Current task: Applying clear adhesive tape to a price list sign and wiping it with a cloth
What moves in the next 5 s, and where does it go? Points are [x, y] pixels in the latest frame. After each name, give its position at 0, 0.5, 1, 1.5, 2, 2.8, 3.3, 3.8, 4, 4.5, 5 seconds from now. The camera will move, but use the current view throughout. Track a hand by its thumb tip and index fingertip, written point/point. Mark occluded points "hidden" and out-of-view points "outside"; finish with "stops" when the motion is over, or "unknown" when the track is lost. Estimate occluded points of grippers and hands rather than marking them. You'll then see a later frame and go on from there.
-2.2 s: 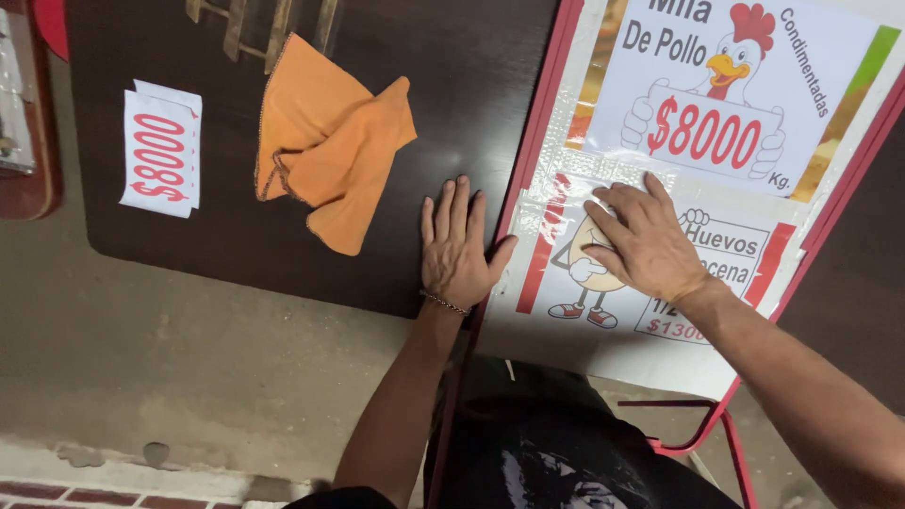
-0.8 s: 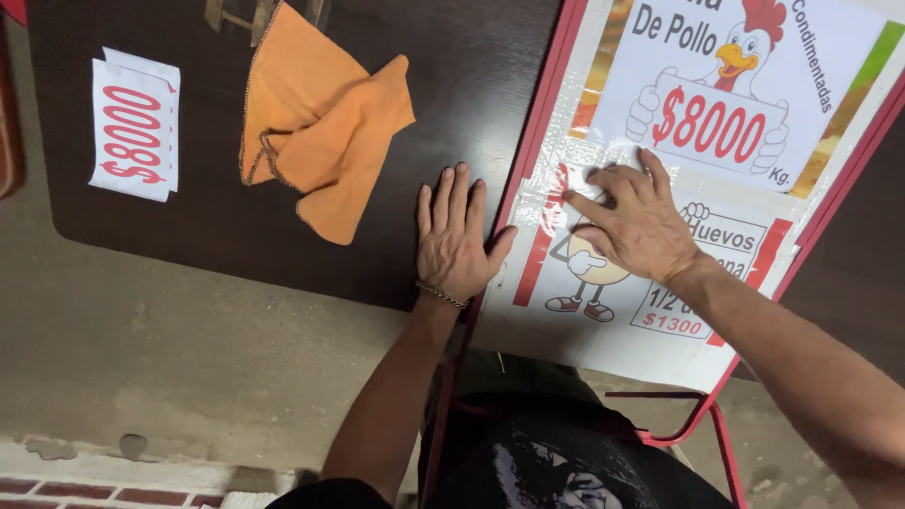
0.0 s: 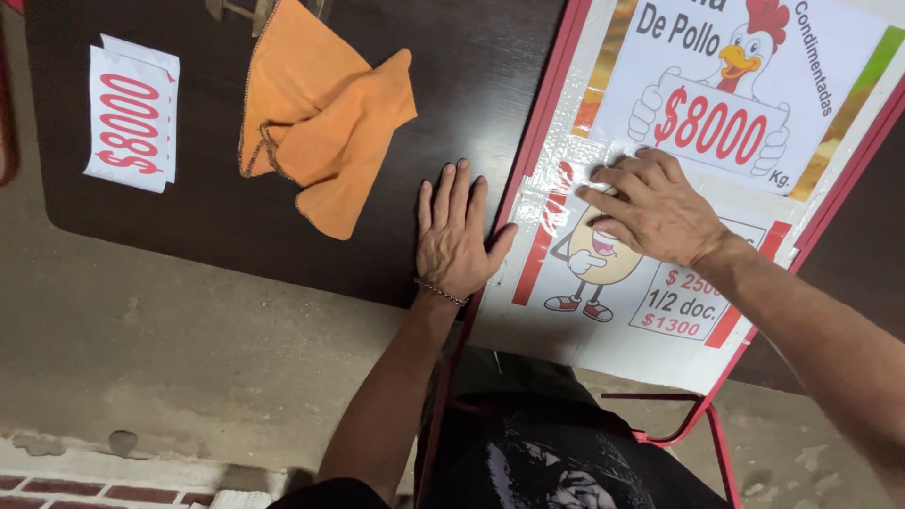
orange cloth: [322, 119] [322, 119] [322, 119] [322, 119] [322, 119] [322, 119] [322, 119] [322, 119] [322, 119] [443, 206] [519, 285]
right hand: [588, 231]/[581, 191] [575, 229]/[560, 186] [586, 235]/[591, 188] [555, 239]/[553, 187] [538, 235]/[548, 177] [529, 251]/[545, 196] [511, 252]/[539, 186] [515, 223]/[562, 161] [620, 250]/[666, 190] [585, 240]/[495, 253] [571, 323]/[539, 281]

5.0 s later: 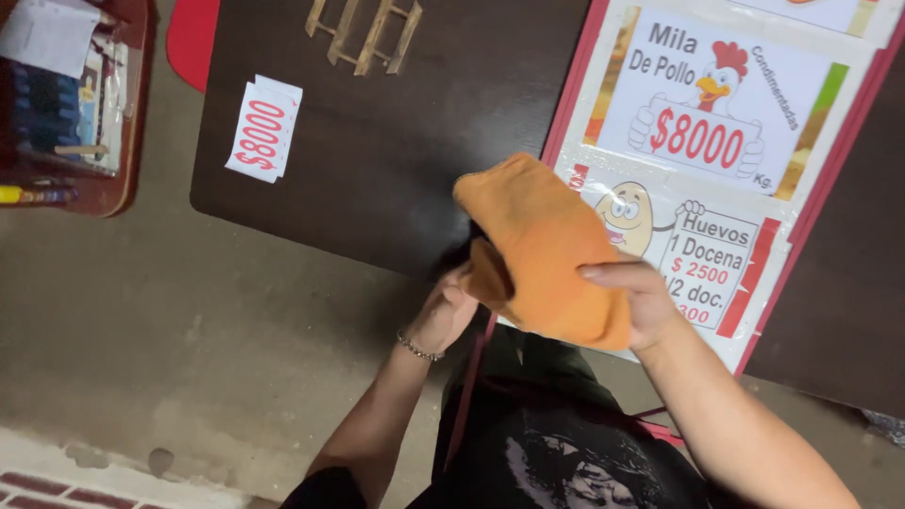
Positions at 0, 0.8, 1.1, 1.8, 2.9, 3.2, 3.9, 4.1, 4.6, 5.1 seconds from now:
orange cloth: [544, 254] [615, 385] [615, 288] [607, 235] [657, 231] [655, 235] [621, 249] [683, 249] [665, 240] [600, 250]
left hand: [473, 282]/[493, 251] [591, 425]/[568, 410] [604, 258]/[592, 249] [677, 236]/[697, 223] [718, 250]/[750, 248] [724, 265]/[753, 258] [728, 282]/[740, 234] [759, 271]/[774, 236] [745, 240]/[752, 217] [691, 246]/[678, 203]
right hand: [585, 268]/[560, 242] [735, 434]/[735, 419] [726, 270]/[738, 271] [764, 276]/[802, 241] [777, 274]/[797, 240] [771, 279]/[802, 239] [771, 283]/[798, 240] [780, 273]/[798, 239] [782, 271]/[797, 238] [790, 270]/[805, 237]

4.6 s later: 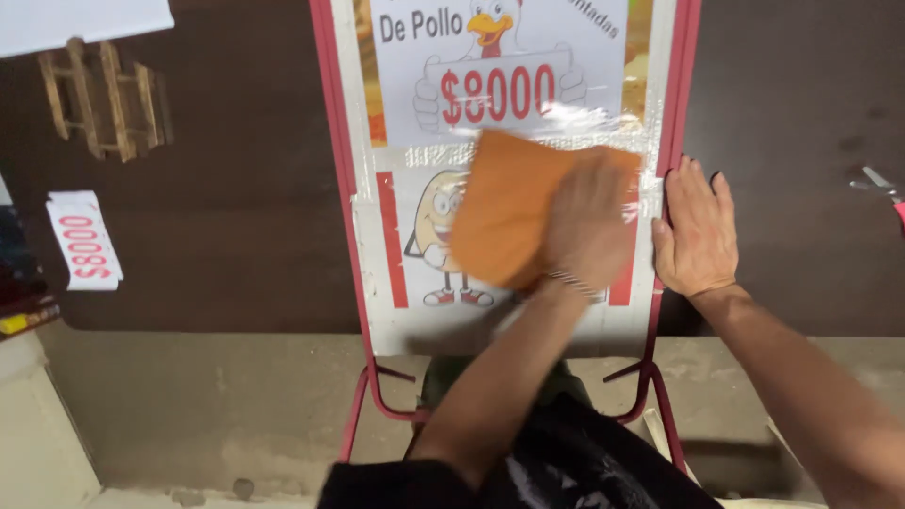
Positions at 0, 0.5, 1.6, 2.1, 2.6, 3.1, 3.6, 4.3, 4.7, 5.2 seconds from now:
orange cloth: [537, 211] [478, 242] [568, 222] [496, 236] [412, 234] [354, 250] [379, 248] [333, 213] [331, 230] [333, 233]
left hand: [597, 200]/[600, 169] [537, 225]/[508, 181] [648, 240]/[635, 181] [535, 215]/[550, 191] [454, 212]/[465, 182] [419, 222]/[419, 186] [430, 222]/[436, 197] [375, 205]/[385, 176] [378, 226]/[388, 202] [380, 218]/[390, 192]

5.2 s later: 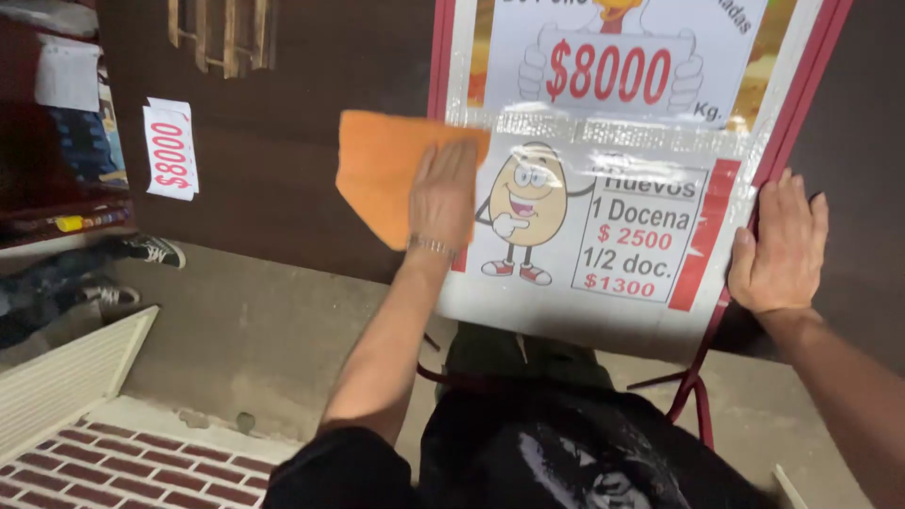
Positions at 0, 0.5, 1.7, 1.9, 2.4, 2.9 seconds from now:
orange cloth: [409, 177] [397, 195] [389, 209] [448, 204] [424, 179] [410, 173]
left hand: [457, 171]/[473, 146] [437, 211]/[452, 175] [463, 199]/[469, 171] [492, 205]/[505, 172] [492, 177]/[504, 155] [484, 148]/[495, 125]

